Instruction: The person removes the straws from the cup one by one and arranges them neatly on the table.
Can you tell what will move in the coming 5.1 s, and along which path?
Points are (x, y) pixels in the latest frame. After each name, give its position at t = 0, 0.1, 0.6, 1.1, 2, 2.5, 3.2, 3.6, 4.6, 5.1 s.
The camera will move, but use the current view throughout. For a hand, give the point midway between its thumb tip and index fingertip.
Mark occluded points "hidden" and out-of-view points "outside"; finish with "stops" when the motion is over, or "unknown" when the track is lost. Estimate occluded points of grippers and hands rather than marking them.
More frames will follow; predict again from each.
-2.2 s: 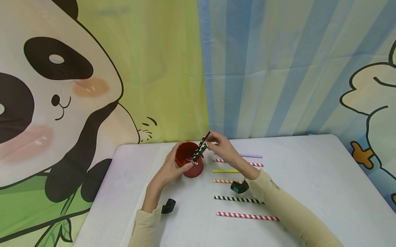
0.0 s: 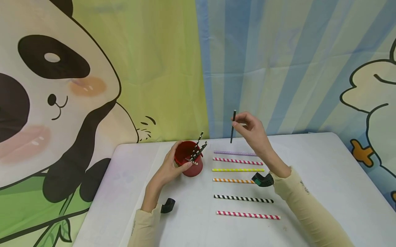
solid black straw: (233, 127) (234, 128) (241, 136) (248, 145) (269, 153) (285, 155) (293, 155) stops
right hand: (232, 123) (232, 123) (234, 135) (234, 145) (255, 152) (272, 155) (279, 157) (278, 157) (278, 155) (270, 154)

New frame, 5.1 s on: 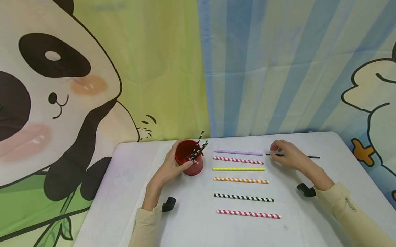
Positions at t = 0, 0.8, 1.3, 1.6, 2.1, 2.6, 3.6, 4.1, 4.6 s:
right hand: (271, 153) (255, 145) (239, 143) (229, 143) (214, 142) (204, 143) (197, 146) (200, 143) (203, 137)

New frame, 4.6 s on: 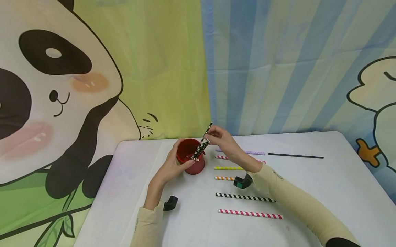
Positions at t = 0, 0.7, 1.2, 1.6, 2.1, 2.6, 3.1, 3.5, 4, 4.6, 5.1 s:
black straw with white spots: (204, 137) (213, 131) (222, 125) (231, 123) (242, 130) (244, 140) (246, 150) (248, 153) (262, 155) (284, 157) (297, 161)
right hand: (204, 136) (215, 129) (227, 122) (238, 117) (238, 123) (235, 139) (233, 152) (235, 155) (249, 157) (270, 159) (282, 163)

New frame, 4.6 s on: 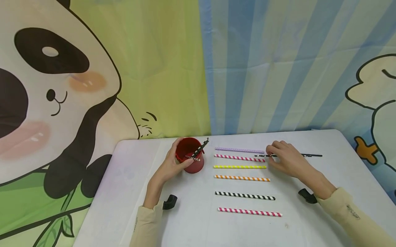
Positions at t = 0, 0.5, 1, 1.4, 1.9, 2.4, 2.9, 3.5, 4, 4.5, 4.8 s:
black straw with white spots: (283, 156) (296, 160) stops
right hand: (269, 158) (280, 161) (283, 163) (283, 163) (283, 163) (283, 162) (275, 158) (255, 153) (233, 148) (211, 146) (204, 146)

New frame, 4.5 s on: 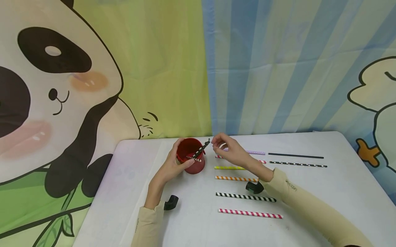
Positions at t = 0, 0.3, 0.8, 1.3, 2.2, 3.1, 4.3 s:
thin black-and-white striped straw: (200, 150) (200, 150) (201, 150) (201, 150) (206, 145) (218, 135) (244, 145)
right hand: (212, 147) (205, 147) (201, 150) (200, 150) (207, 141) (220, 132) (234, 144)

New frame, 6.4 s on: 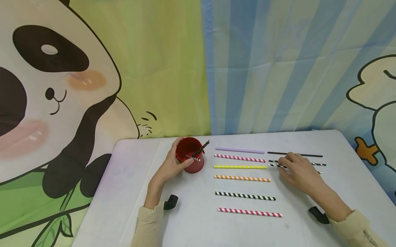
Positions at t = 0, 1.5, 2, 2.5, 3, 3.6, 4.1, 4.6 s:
right hand: (280, 169) (284, 170) (283, 168) (270, 162) (251, 158) (226, 154) (208, 149) (201, 149)

